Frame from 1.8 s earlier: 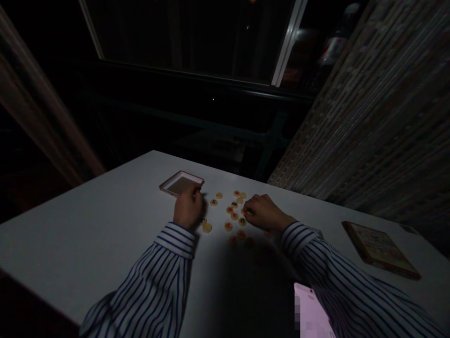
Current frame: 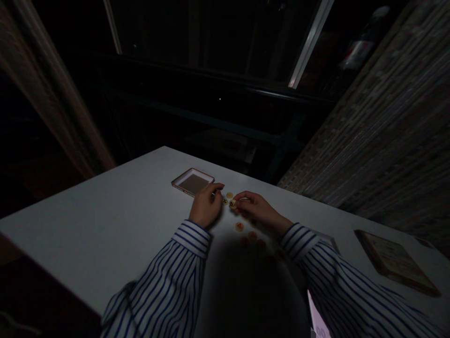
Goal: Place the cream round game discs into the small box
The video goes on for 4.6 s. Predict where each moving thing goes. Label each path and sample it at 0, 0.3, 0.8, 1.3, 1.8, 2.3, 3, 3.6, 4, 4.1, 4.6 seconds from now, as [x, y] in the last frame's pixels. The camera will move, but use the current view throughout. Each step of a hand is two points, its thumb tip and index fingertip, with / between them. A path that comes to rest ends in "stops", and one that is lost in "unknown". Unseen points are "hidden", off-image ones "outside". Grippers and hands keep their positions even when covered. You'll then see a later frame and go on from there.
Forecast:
cream round game disc: [233, 204] [236, 201] [237, 201] [247, 204] [250, 208] [265, 209] [317, 195] [340, 213] [345, 212] [346, 214] [339, 220]
left hand: [219, 192]/[225, 187] [235, 205]/[237, 194] [238, 207]/[239, 196] [250, 210]/[249, 199] [257, 215]/[251, 204] [276, 217]/[266, 205] [332, 203]/[317, 193] [352, 210]/[343, 206] [357, 212]/[345, 207] [359, 213]/[346, 208] [347, 219]/[340, 217]
right hand: [235, 202]/[234, 201] [239, 199]/[238, 198] [247, 199]/[246, 198] [289, 205]/[284, 203] [333, 210]/[323, 204] [373, 215]/[358, 204] [397, 218]/[382, 206] [355, 221]/[343, 209] [354, 221]/[343, 209] [353, 221]/[342, 208] [341, 226]/[333, 213]

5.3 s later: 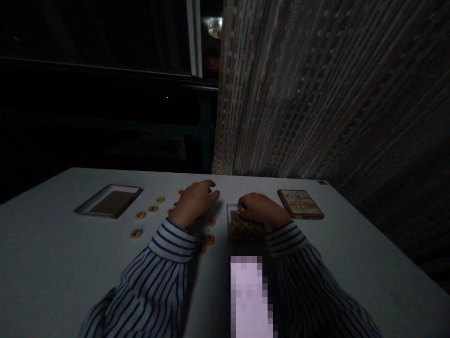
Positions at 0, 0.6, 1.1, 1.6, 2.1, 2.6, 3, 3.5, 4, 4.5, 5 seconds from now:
left hand: [219, 192]/[216, 185] [217, 195]/[214, 189] [217, 196]/[214, 189] [217, 196]/[214, 189] [217, 196]/[214, 190] [217, 197]/[213, 190] [218, 197]/[214, 189] [213, 184]/[212, 184] [205, 171]/[205, 171] [196, 166]/[196, 167] [167, 188]/[167, 188]
right hand: [243, 212]/[241, 210] [241, 215]/[239, 213] [244, 214]/[240, 214] [244, 214]/[239, 215] [244, 214]/[240, 214] [244, 213]/[239, 214] [243, 213]/[239, 214] [248, 192]/[245, 192] [254, 178]/[249, 178] [253, 176]/[245, 172] [244, 181]/[238, 176]

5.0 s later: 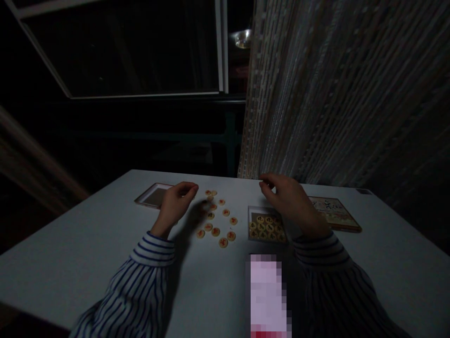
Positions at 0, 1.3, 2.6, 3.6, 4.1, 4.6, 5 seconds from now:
cream round game disc: hidden [203, 193] [206, 192] [225, 191] [234, 194] [246, 193] [247, 192]
left hand: [198, 187]/[198, 188] [185, 203]/[190, 199] [187, 204]/[191, 199] [195, 200]/[198, 195] [225, 195]/[231, 195] [249, 195]/[246, 193] [248, 191]/[249, 192]
right hand: [264, 184]/[258, 179] [208, 202]/[205, 199] [207, 197]/[206, 192] [227, 196]/[224, 190] [234, 200]/[234, 192] [247, 201]/[248, 194] [248, 200]/[248, 192]

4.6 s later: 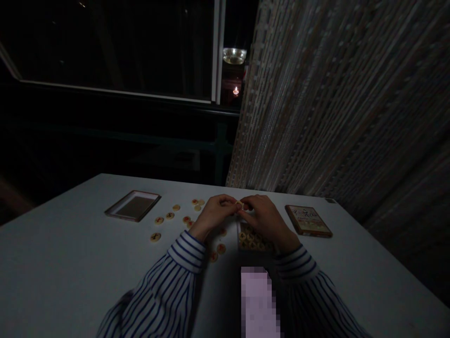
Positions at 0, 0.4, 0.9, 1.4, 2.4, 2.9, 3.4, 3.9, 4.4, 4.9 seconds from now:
cream round game disc: [239, 204] [240, 203] [241, 204] [240, 205] [244, 223] [244, 225] stops
left hand: [243, 206]/[239, 204] [241, 202]/[242, 203] [240, 201]/[242, 203] [238, 203]/[240, 204] [229, 212]/[231, 215] [229, 213]/[230, 215] [228, 213]/[229, 214] [228, 213]/[228, 214] [224, 209]/[224, 208] [212, 198]/[214, 197]
right hand: [240, 212]/[241, 205] [241, 211]/[241, 203] [242, 211]/[240, 203] [241, 212]/[239, 203] [244, 225]/[244, 224] [244, 227]/[242, 225] [245, 227]/[242, 226] [246, 228]/[242, 227] [251, 214]/[246, 212] [250, 212]/[246, 211]

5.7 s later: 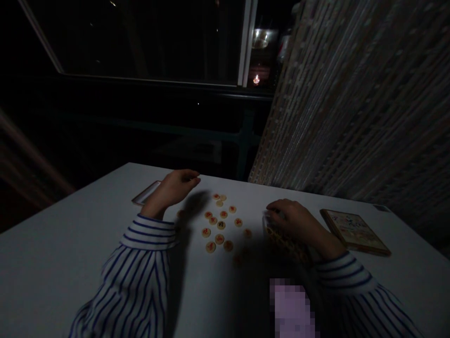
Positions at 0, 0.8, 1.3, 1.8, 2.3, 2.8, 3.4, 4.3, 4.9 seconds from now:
cream round game disc: [220, 203] [218, 200] [215, 201] [217, 200] [216, 199] [217, 196] [218, 195] [243, 199] [249, 202]
left hand: [199, 178]/[199, 175] [190, 188]/[190, 181] [193, 189]/[192, 183] [197, 189]/[196, 185] [196, 178]/[198, 179] [196, 179]/[197, 179] [201, 180]/[201, 179] [239, 195]/[244, 193] [251, 202]/[252, 201]
right hand: [271, 212]/[266, 210] [221, 204]/[220, 206] [219, 205]/[217, 205] [220, 205]/[217, 205] [219, 202]/[214, 199] [217, 199]/[215, 196] [219, 197]/[218, 192] [246, 202]/[244, 194] [255, 204]/[253, 199]

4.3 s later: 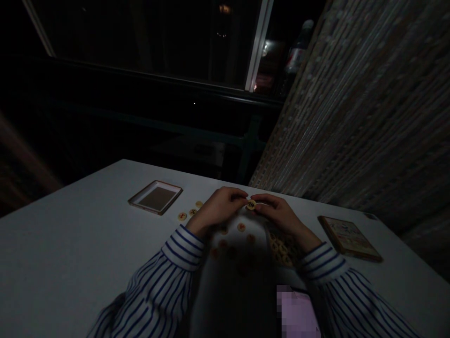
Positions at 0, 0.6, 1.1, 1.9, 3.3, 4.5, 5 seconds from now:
cream round game disc: [251, 204] [257, 207] [269, 211] [291, 210] [286, 207] [283, 205] [280, 209]
left hand: [248, 200]/[252, 198] [260, 207]/[260, 206] [270, 212]/[268, 209] [295, 210]/[290, 209] [290, 207]/[288, 205] [286, 204]/[281, 202] [279, 205]/[275, 202]
right hand: [255, 207]/[251, 199] [265, 209]/[261, 204] [274, 213]/[271, 210] [297, 214]/[291, 209] [292, 208]/[284, 204] [285, 212]/[280, 203] [283, 215]/[276, 205]

